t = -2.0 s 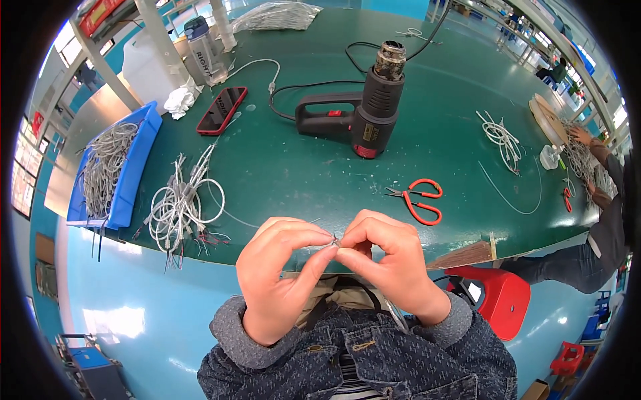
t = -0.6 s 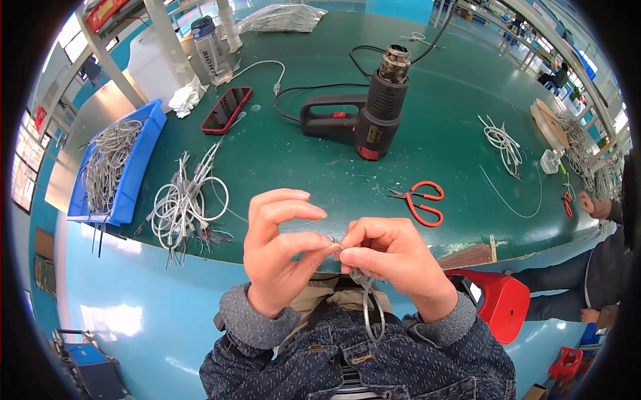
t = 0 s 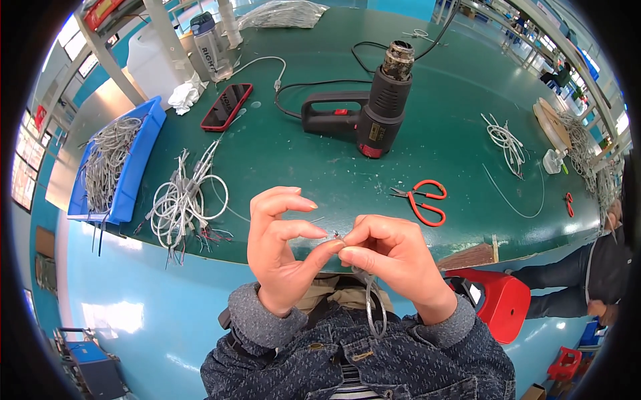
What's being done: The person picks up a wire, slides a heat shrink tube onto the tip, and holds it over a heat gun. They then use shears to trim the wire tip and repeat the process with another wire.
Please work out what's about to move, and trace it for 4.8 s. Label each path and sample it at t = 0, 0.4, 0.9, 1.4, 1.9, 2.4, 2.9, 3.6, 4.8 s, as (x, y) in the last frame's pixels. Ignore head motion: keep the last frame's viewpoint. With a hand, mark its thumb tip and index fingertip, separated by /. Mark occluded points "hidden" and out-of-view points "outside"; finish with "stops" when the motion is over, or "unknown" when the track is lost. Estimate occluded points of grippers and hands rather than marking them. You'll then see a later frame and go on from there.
grey cable with connector: (374, 308) (373, 307) (372, 318) (369, 317) (362, 314) (368, 308) (341, 296) (351, 287) (346, 286)
left hand: (342, 242)/(319, 234) (343, 243)/(322, 232) (346, 258)/(326, 246) (346, 263)/(323, 250) (325, 257)/(308, 251) (331, 256)/(313, 254) (321, 249)/(307, 226) (321, 248)/(317, 241) (317, 251)/(317, 242)
right hand: (344, 255)/(344, 252) (345, 252)/(349, 247) (346, 263)/(344, 265) (341, 265)/(339, 270) (326, 266)/(325, 268) (328, 263)/(326, 268) (337, 250)/(323, 257) (333, 250)/(324, 250) (329, 249)/(319, 250)

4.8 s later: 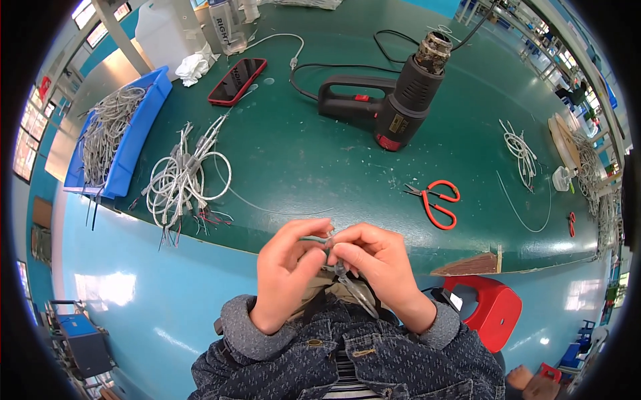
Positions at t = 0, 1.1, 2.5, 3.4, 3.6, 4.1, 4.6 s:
grey cable with connector: (353, 286) (320, 283) (315, 291) (322, 281) stops
red-handled shears: (435, 201) (435, 201) (363, 244) (361, 238) stops
left hand: (325, 246)/(326, 236) (340, 220)/(339, 210) (332, 222)/(332, 217) (335, 216)/(330, 215) stops
right hand: (338, 245)/(328, 244) (356, 220)/(363, 215) (341, 247)/(351, 224) (346, 241)/(352, 217) (346, 241)/(353, 216) (345, 238)/(352, 215) (345, 240)/(353, 220)

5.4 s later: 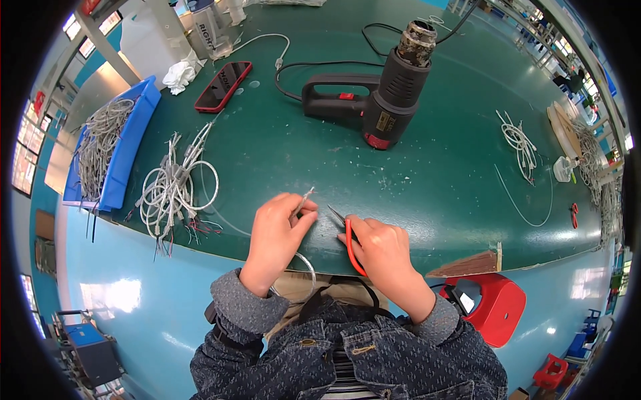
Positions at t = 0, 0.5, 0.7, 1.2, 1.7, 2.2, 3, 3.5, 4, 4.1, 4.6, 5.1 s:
grey cable with connector: (309, 266) (263, 272) (263, 279) (269, 285) (290, 291) (301, 295) (307, 304) (306, 304) (307, 301) (307, 302) (313, 305) (315, 300)
red-handled shears: (350, 236) (391, 194) (403, 199) (403, 199) (403, 199) (398, 196) (326, 263) (328, 263) (331, 262) (347, 252) (411, 199) (411, 199)
long clear heat shrink tube: (238, 230) (238, 230) (238, 230) (207, 229) (193, 243) (212, 235) (216, 237) (224, 234) (230, 231) (235, 234) stops
left hand: (311, 216)/(308, 209) (260, 213)/(263, 209) (248, 227)/(261, 226) (259, 238)/(277, 233) (291, 244)/(289, 229) (286, 233)/(283, 235) (292, 240)/(292, 240) (291, 241)/(291, 239) (294, 239)/(292, 238) (294, 239)/(292, 241) (307, 242)/(308, 244) (303, 240)/(310, 241)
right hand: (345, 238)/(351, 223) (397, 201)/(392, 183) (308, 229)/(301, 217) (300, 209)/(298, 205) (301, 230)/(300, 224) (411, 198)/(403, 179) (318, 261)/(312, 236) (318, 264)/(311, 234) (320, 263)/(314, 235) (337, 248)/(337, 222) (320, 251)/(313, 236) (330, 240)/(328, 232)

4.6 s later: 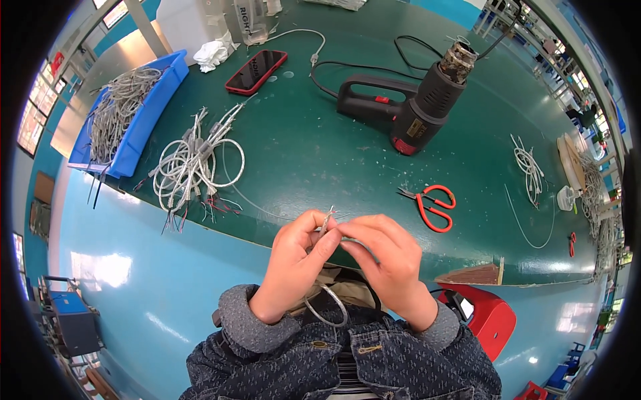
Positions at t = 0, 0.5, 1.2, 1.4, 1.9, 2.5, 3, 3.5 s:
grey cable with connector: (334, 295) (337, 290) (332, 293) (332, 294) (331, 294) (336, 290) (361, 277) (390, 146)
left hand: (336, 231)/(336, 234) (334, 229)/(338, 230) (329, 232)/(336, 235) (329, 231)/(336, 237) (330, 233)/(335, 236) (339, 230)/(342, 231) (364, 205)/(371, 207) (395, 76)/(402, 82)
right hand: (347, 242)/(346, 225) (359, 232)/(359, 223) (362, 222)/(351, 216) (361, 223)/(350, 217) (360, 226)/(349, 220) (364, 220)/(359, 219) (413, 185)/(390, 176) (461, 154)/(454, 142)

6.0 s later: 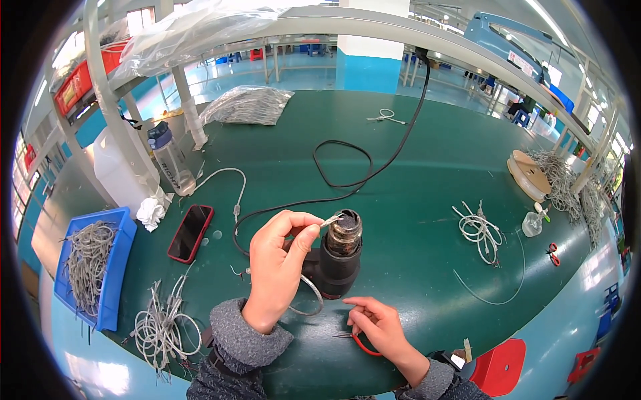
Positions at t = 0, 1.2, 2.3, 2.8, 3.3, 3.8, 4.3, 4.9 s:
grey cable with connector: (311, 285) (305, 284) (180, 354) (168, 312) hidden hidden hidden hidden
grey cable with connector: hidden hidden hidden hidden (473, 223) (525, 215) (312, 396) outside
left hand: (314, 228)/(316, 225) (309, 229)/(309, 225) (144, 284)/(142, 276) (165, 316)/(165, 310) (188, 350)/(188, 346) (236, 375)/(220, 354) (297, 393)/(319, 361) (306, 399)/(317, 388)
right hand: (352, 315)/(344, 301) (350, 315)/(341, 304) (352, 313)/(344, 302) (388, 296)/(385, 287) (459, 236)/(463, 233) (511, 235)/(509, 238) outside (337, 383)/(323, 381)

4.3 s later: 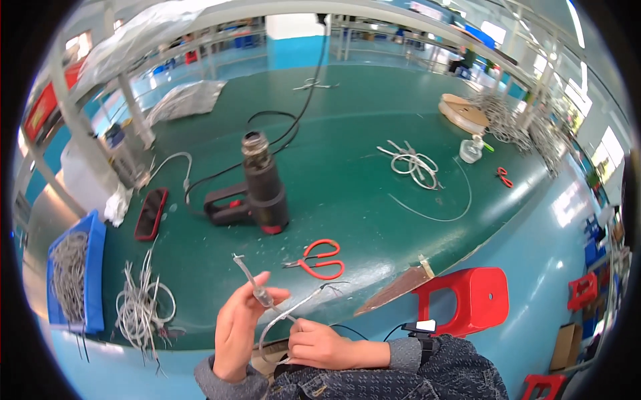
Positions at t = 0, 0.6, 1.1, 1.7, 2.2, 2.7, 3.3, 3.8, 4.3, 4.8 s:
grey cable with connector: (272, 322) (267, 347) (287, 346) (277, 350) (278, 357) (281, 361) (275, 350) (281, 348) (299, 357) hidden
left hand: (245, 300)/(265, 273) (260, 316)/(271, 306) (245, 313)/(234, 299) (243, 313)/(232, 300) (240, 308)/(239, 297) (240, 307)/(235, 296) (246, 311)/(234, 299) (250, 314)/(236, 305) (264, 315)/(256, 306) (256, 318)/(247, 311)
right hand: (293, 361)/(294, 354) (281, 288)/(267, 286) (265, 311)/(259, 311) (259, 320)/(255, 318) (257, 317)/(255, 329) (256, 309)/(261, 333) (253, 309)/(252, 321) (260, 316)/(257, 321) (277, 308)/(281, 314) (268, 308)/(277, 314)

